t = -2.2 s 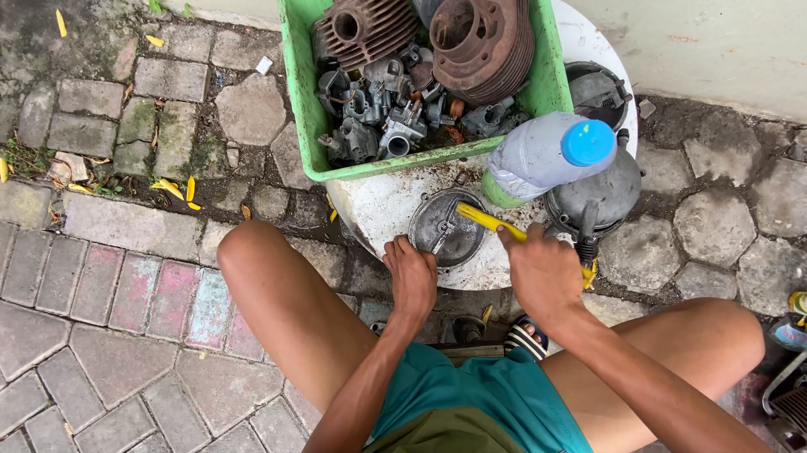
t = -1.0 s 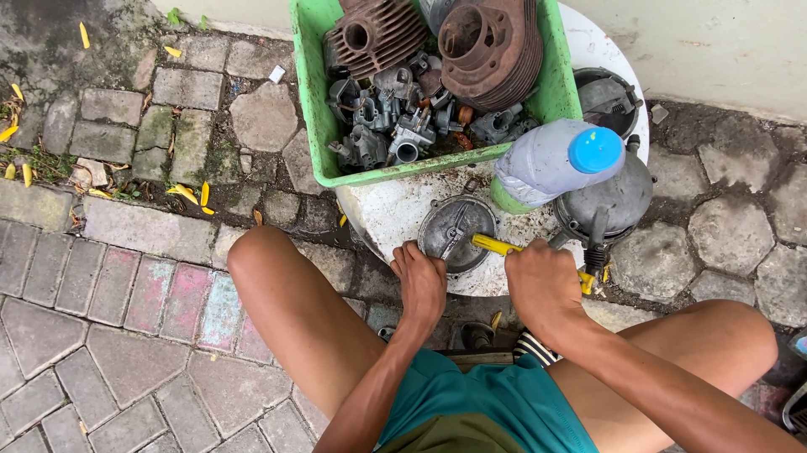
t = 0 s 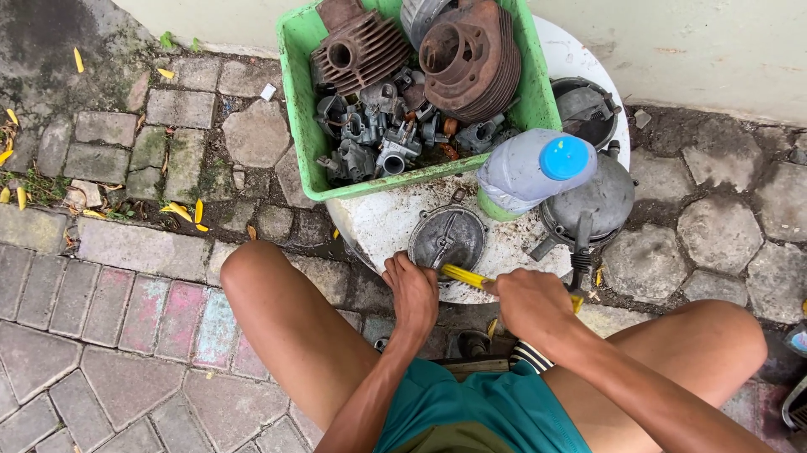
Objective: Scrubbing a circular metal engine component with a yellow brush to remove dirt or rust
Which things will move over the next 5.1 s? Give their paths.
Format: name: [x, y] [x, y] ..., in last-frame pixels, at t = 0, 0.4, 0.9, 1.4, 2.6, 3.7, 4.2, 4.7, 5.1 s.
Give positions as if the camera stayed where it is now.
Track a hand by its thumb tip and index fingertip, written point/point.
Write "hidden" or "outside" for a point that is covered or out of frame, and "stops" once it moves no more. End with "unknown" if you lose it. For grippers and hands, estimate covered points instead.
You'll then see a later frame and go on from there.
yellow wire brush: [489, 286] [506, 235] [486, 286] [502, 266] [509, 267] [496, 279] [477, 274] [487, 286] [496, 282]
right hand: [512, 303]/[501, 304] [507, 250]/[525, 257] [508, 312]/[503, 308] [523, 303]/[506, 288] [535, 284]/[520, 276] [518, 305]/[500, 278] [503, 296]/[472, 269] [514, 300]/[488, 287] [519, 305]/[504, 299]

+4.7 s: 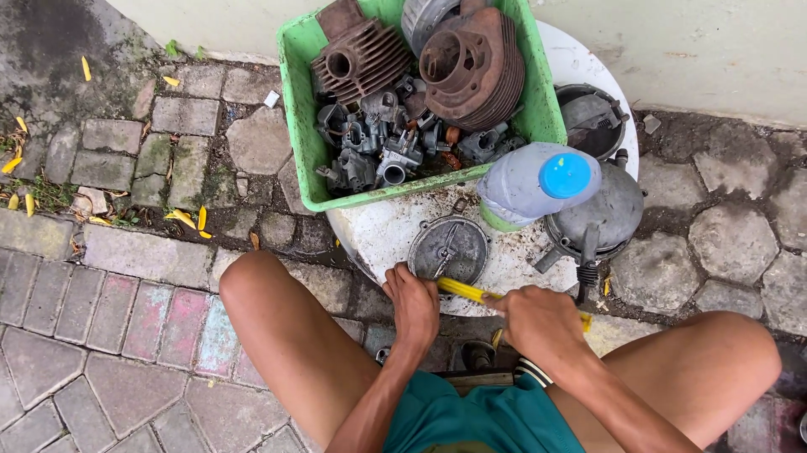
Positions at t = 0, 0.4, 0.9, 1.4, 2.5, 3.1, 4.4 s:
yellow wire brush: [489, 299] [498, 297] [516, 264] [513, 265] [512, 279] [516, 262] [511, 261]
right hand: [517, 315]/[491, 301] [521, 322]/[506, 314] [515, 278]/[532, 286] [517, 280]/[530, 289] [521, 295]/[525, 308] [535, 290]/[514, 276] [531, 285]/[511, 278]

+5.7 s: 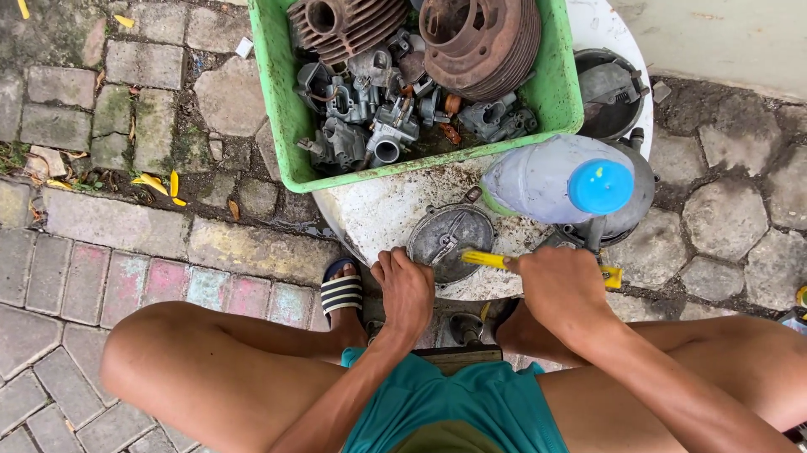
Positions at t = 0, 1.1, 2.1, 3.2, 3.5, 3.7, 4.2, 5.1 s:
yellow wire brush: [514, 264] [512, 264] [514, 250] [484, 297] [514, 239] [490, 296] [509, 267] [508, 261]
left hand: [414, 266]/[413, 259] [411, 265]/[409, 255] [413, 263]/[407, 253] [412, 262]/[408, 253] [411, 262]/[407, 253] [415, 266]/[412, 264] [412, 262]/[407, 252] [413, 251]/[403, 244]
right hand: [536, 277]/[537, 286] [524, 276]/[534, 292] [509, 259]/[526, 269] [495, 314]/[488, 308] [518, 253]/[517, 248] [502, 316]/[483, 286] [506, 282]/[520, 287] [518, 276]/[501, 265]

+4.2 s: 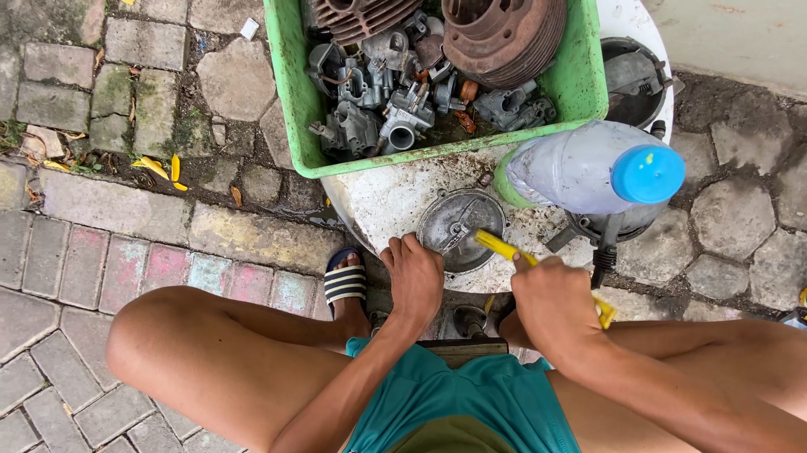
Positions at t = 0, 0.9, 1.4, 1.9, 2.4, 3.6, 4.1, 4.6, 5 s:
yellow wire brush: [527, 260] [527, 254] [519, 252] [519, 257] [512, 256] [513, 270] [500, 281] [514, 255] [507, 269]
round metal engine cover with lever: [462, 232] [459, 231] [460, 231] [460, 231] [461, 229] [435, 270] [430, 267] [440, 273] [438, 267]
left hand: [424, 254]/[420, 242] [425, 242]/[415, 234] [376, 323]/[372, 315] [390, 284]/[399, 286] [392, 286]/[395, 279] [421, 190]/[420, 197] [442, 177]/[431, 179] [456, 171]/[440, 174] [452, 165]/[435, 166]
right hand: [523, 275]/[538, 281] [537, 270]/[519, 258] [531, 278]/[513, 243] [528, 286]/[512, 249] [516, 281]/[508, 275] [530, 283]/[501, 279] [509, 290]/[489, 287] [516, 272]/[505, 267] [515, 287]/[508, 284]

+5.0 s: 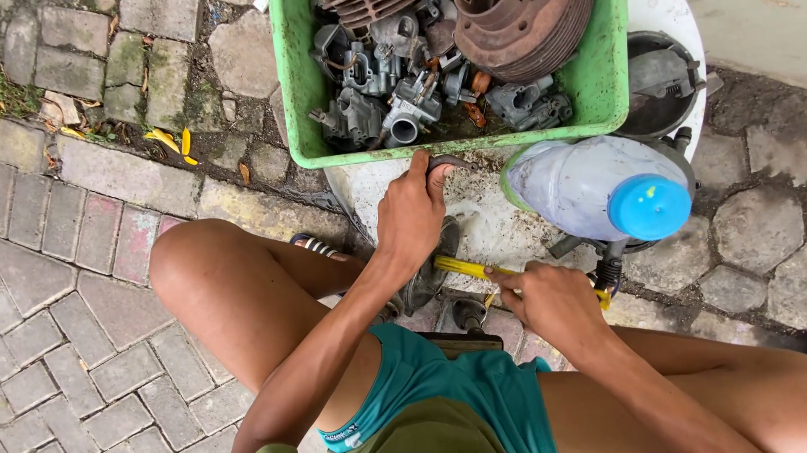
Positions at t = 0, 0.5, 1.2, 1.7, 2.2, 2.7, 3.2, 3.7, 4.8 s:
yellow wire brush: [502, 276] [500, 251] [505, 251] [492, 284] [475, 289] [493, 261] [534, 280] [510, 281] [496, 264]
round metal engine cover with lever: [431, 268] [422, 265] [425, 266] [424, 267] [420, 266] [427, 275] [450, 282] [465, 274] [454, 251]
left hand: [449, 167]/[433, 165] [412, 164]/[414, 179] [419, 165]/[416, 189] [422, 168]/[422, 197] [400, 165]/[408, 195] [392, 172]/[407, 201] [404, 184]/[421, 210] [406, 190]/[425, 206] [374, 195]/[395, 210]
right hand: [507, 295]/[501, 290] [500, 266]/[485, 253] [507, 269]/[496, 266] [503, 304]/[491, 298] [485, 309]/[474, 300] [500, 276]/[485, 262] [532, 309]/[522, 272] [514, 304]/[497, 280] [501, 283]/[491, 274]

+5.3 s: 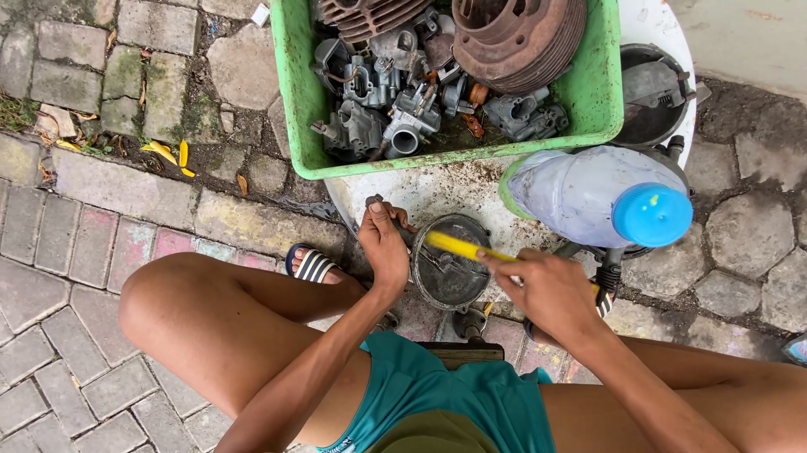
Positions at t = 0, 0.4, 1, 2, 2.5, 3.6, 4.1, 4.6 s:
yellow wire brush: [497, 259] [498, 269] [506, 254] [520, 273] [507, 284] [511, 272] stops
right hand: [497, 275]/[486, 267] [502, 283]/[497, 273] [508, 270]/[502, 263] [522, 297]/[515, 288] [514, 298]/[504, 288] [518, 289]/[506, 287] [525, 292]/[511, 293] [520, 299]/[509, 295]

